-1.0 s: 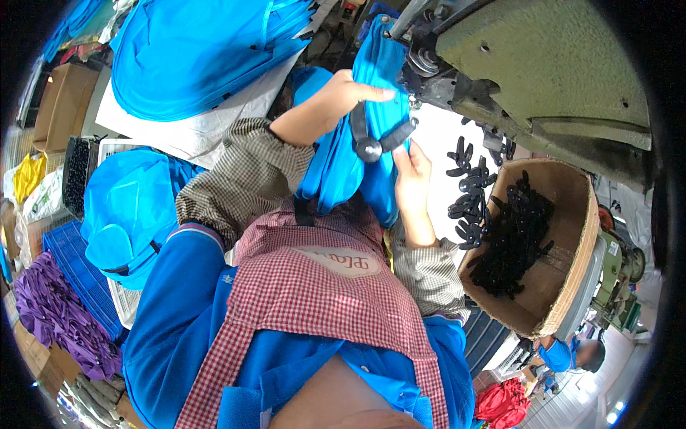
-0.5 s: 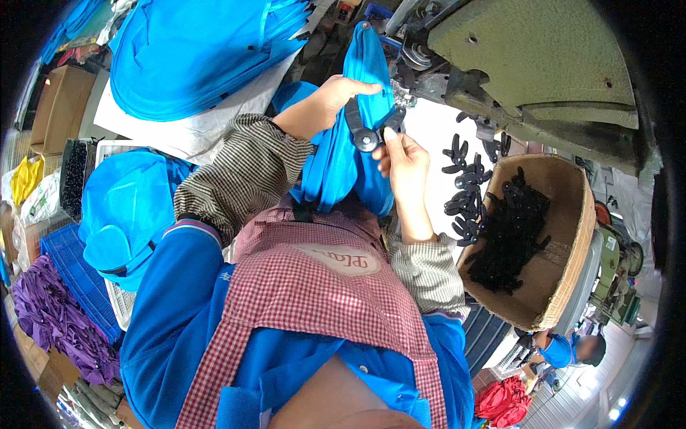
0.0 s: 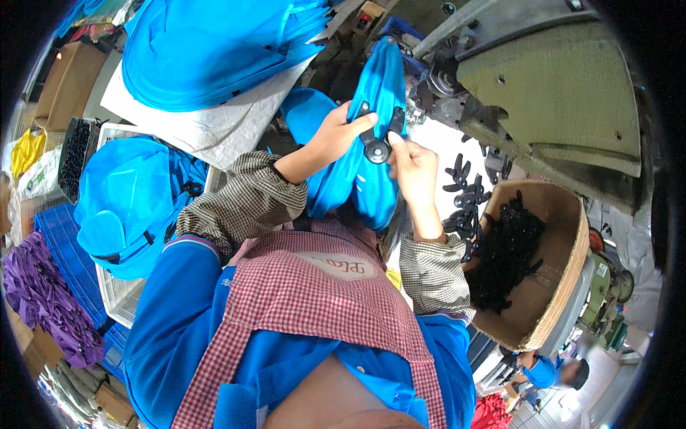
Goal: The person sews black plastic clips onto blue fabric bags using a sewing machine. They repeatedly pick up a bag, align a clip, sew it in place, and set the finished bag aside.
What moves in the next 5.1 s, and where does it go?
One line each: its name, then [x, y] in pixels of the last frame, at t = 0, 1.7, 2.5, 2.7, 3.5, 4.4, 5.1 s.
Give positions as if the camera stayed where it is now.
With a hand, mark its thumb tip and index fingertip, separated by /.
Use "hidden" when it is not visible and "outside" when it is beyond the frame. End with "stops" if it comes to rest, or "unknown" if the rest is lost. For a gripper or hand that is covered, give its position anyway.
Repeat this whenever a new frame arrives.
blue fabric bag: [362, 145] [131, 205] stops
blue fabric bag: [214, 48] [214, 38] [318, 282] [369, 225] [383, 171] stops
black plastic hinged clip: hidden hidden hidden hidden hidden [414, 159] [378, 152]
left hand: [372, 118]/[376, 114] [262, 69]/[263, 64] [277, 208]/[271, 193] [362, 193]/[355, 180] [398, 124]/[395, 123] [385, 133]/[389, 133] [390, 131]/[394, 139]
right hand: [398, 134]/[395, 156] [415, 110]/[413, 109] [357, 233]/[368, 172] [385, 177]/[391, 160] [405, 105]/[409, 93] [431, 153]/[440, 134] [430, 124]/[431, 121]

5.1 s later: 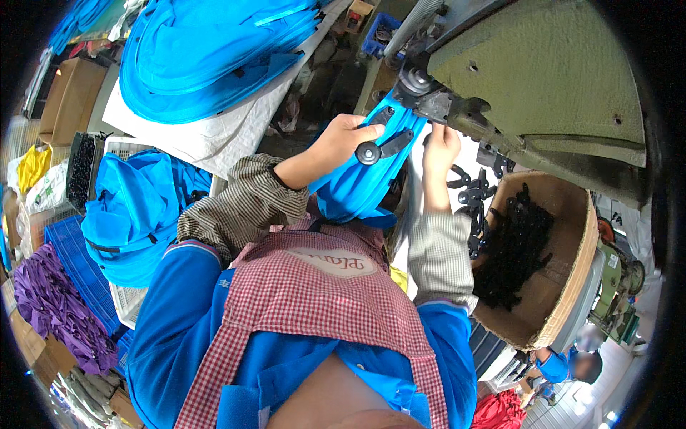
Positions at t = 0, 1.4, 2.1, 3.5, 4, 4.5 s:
blue fabric bag: [367, 172] [356, 151] [370, 153] [327, 148] [303, 197] [352, 208]
black plastic hinged clip: [370, 151] [313, 174] [348, 143] [330, 200] hidden hidden
left hand: [380, 129]/[386, 137] [362, 132]/[360, 123] [389, 101]/[391, 99] [335, 191]/[339, 173] [213, 237]/[222, 224] [351, 222]/[342, 194]
right hand: [424, 118]/[425, 115] [387, 154]/[378, 147] [419, 135]/[416, 134] [402, 103]/[398, 104] [394, 184]/[378, 182] [360, 227]/[360, 214]

